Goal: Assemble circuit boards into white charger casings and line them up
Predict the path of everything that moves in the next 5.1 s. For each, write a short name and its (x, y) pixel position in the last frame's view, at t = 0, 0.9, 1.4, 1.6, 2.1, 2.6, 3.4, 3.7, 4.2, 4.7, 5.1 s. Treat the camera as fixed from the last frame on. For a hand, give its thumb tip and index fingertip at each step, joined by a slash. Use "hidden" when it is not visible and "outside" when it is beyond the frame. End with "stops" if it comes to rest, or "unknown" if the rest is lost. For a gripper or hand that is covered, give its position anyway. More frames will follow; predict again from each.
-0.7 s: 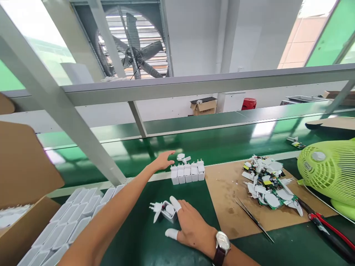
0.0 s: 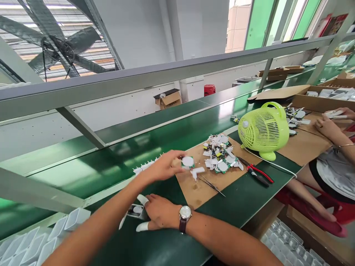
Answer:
white charger with plug cap: (136, 211) (135, 219) (120, 231) (111, 240) (108, 240) (112, 236) (110, 234) (110, 230) (109, 231) (101, 230) (98, 229)
circuit board with white plug: (188, 163) (200, 182) stops
metal tweezers: (211, 185) (193, 199) (179, 210) (161, 204) (124, 233) (131, 236) (130, 232) (135, 223) (129, 226) (188, 197) (190, 189)
left hand: (185, 169)/(187, 155) (130, 229)/(128, 202) (125, 235)/(124, 220) (117, 247)/(118, 229) (116, 240)/(112, 229) (120, 237)/(114, 229) (117, 234)/(111, 228) (114, 235)/(122, 225) (121, 232)/(122, 229) (114, 230)/(114, 229) (111, 229)/(111, 228)
right hand: (137, 232)/(144, 210) (239, 192)/(232, 182) (178, 215)/(174, 216) (159, 210)/(156, 205) (128, 236)/(118, 236) (133, 243)/(116, 242) (132, 238)/(121, 235) (137, 229)/(127, 226) (133, 227)/(128, 227) (199, 200)/(184, 200) (203, 198)/(193, 198)

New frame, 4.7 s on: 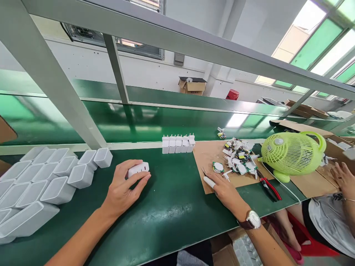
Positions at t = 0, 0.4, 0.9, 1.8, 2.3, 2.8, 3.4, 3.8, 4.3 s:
white charger with plug cap: (138, 170) (136, 168) (132, 169) (129, 168) (153, 178) (151, 183) (156, 179) (157, 178) (155, 175)
left hand: (146, 175)/(149, 174) (144, 173)/(147, 172) (138, 175)/(143, 175) (133, 172)/(130, 162) (143, 169)/(155, 172) (154, 190)/(153, 165) (155, 186)/(154, 179) (161, 184)/(158, 183) (158, 181)/(155, 181)
right hand: (216, 183)/(203, 178) (218, 184)/(208, 180) (162, 202)/(158, 200) (159, 156)/(144, 143) (157, 187)/(153, 175) (157, 187)/(148, 182) (159, 189)/(157, 175) (160, 189)/(157, 178) (158, 189)/(159, 170)

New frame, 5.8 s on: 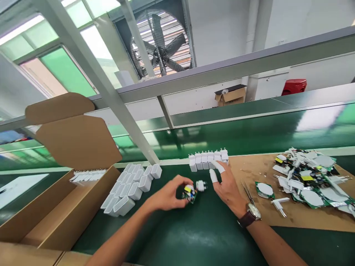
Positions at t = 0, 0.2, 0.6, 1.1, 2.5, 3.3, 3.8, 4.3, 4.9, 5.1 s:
circuit board with yellow transformer: (190, 193) (191, 208) (190, 206) (188, 203) (185, 185) (186, 184) (187, 188) (187, 187) hidden hidden
white charger casing: (156, 171) (156, 171) (173, 179) (184, 184) (186, 190) (187, 190) (190, 192) (190, 190) stops
left hand: (187, 202)/(192, 184) (173, 194)/(177, 177) (172, 184)/(170, 184) (186, 193)/(182, 172) (187, 194)/(184, 173) (188, 195)/(185, 173) (189, 198)/(191, 179) (183, 191)/(177, 168) (181, 183)/(181, 171) (180, 183)/(181, 172)
right hand: (214, 173)/(211, 161) (202, 188)/(197, 177) (202, 206)/(191, 198) (201, 208)/(186, 196) (196, 194)/(189, 179) (196, 194)/(189, 178) (197, 192)/(190, 183) (194, 195)/(187, 186) (195, 194)/(188, 187) (195, 195)/(188, 189)

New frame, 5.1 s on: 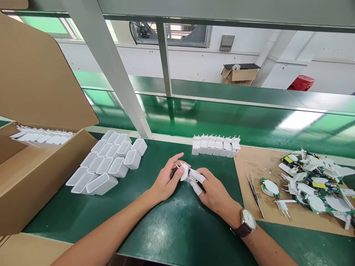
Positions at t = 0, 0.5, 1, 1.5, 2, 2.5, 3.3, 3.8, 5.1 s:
white charger casing: (189, 175) (197, 177) (193, 177) (194, 177) (193, 177) (193, 179) (197, 173) (196, 174) (196, 181)
left hand: (182, 170)/(184, 156) (196, 190)/(188, 161) (194, 191)/(194, 166) (194, 188)/(192, 168) (198, 188)/(193, 166) (198, 193)/(192, 167) (197, 197)/(179, 153) (194, 185)/(186, 161) (194, 190)/(203, 184)
right hand: (196, 184)/(189, 176) (200, 173)/(192, 175) (196, 179)/(198, 172) (190, 190)/(193, 165) (202, 172)/(190, 182) (201, 173)/(188, 182) (202, 182)/(194, 174) (201, 174)/(193, 175) (190, 192)/(195, 163)

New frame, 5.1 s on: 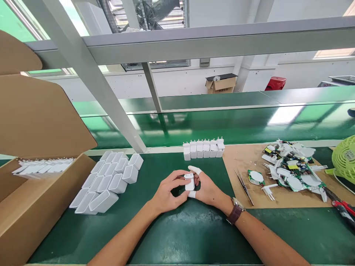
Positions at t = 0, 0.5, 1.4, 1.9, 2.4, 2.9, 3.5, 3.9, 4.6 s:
circuit board with white plug: (256, 177) (256, 177) (256, 177) (256, 177) (257, 174) (257, 170) (237, 172) (199, 184) (189, 183)
white charger casing: (190, 183) (186, 176) (180, 152) stops
white charger casing: (136, 162) (136, 162) (137, 166) (149, 157) (175, 174) (176, 178) (180, 181) (179, 183) (180, 184)
left hand: (187, 190)/(193, 183) (187, 181)/(187, 177) (152, 166)/(153, 160) (154, 163)/(149, 168) (181, 183)/(177, 180) (178, 189)/(177, 185) (181, 193)/(179, 188) (180, 194)/(177, 180) (182, 192)/(176, 169)
right hand: (185, 194)/(187, 167) (187, 192)/(189, 165) (195, 182)/(189, 168) (196, 185)/(190, 170) unknown

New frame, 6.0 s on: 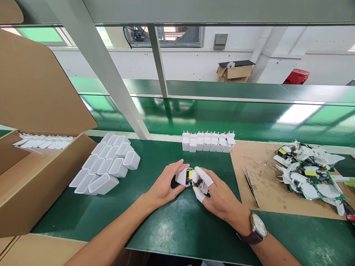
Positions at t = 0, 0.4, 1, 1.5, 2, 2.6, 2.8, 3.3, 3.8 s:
left hand: (186, 184)/(183, 160) (188, 189)/(187, 162) (182, 183)/(174, 156) (181, 179)/(177, 160) (181, 179)/(178, 161) (189, 192)/(175, 158) (191, 196)/(180, 165) (182, 177)/(178, 158) (183, 181)/(185, 179)
right hand: (200, 187)/(195, 167) (199, 186)/(193, 171) (191, 183)/(180, 176) (191, 183)/(182, 173) (191, 183)/(185, 171) (191, 175)/(186, 172) (190, 174)/(184, 177) (190, 178)/(192, 170) (184, 190)/(189, 158)

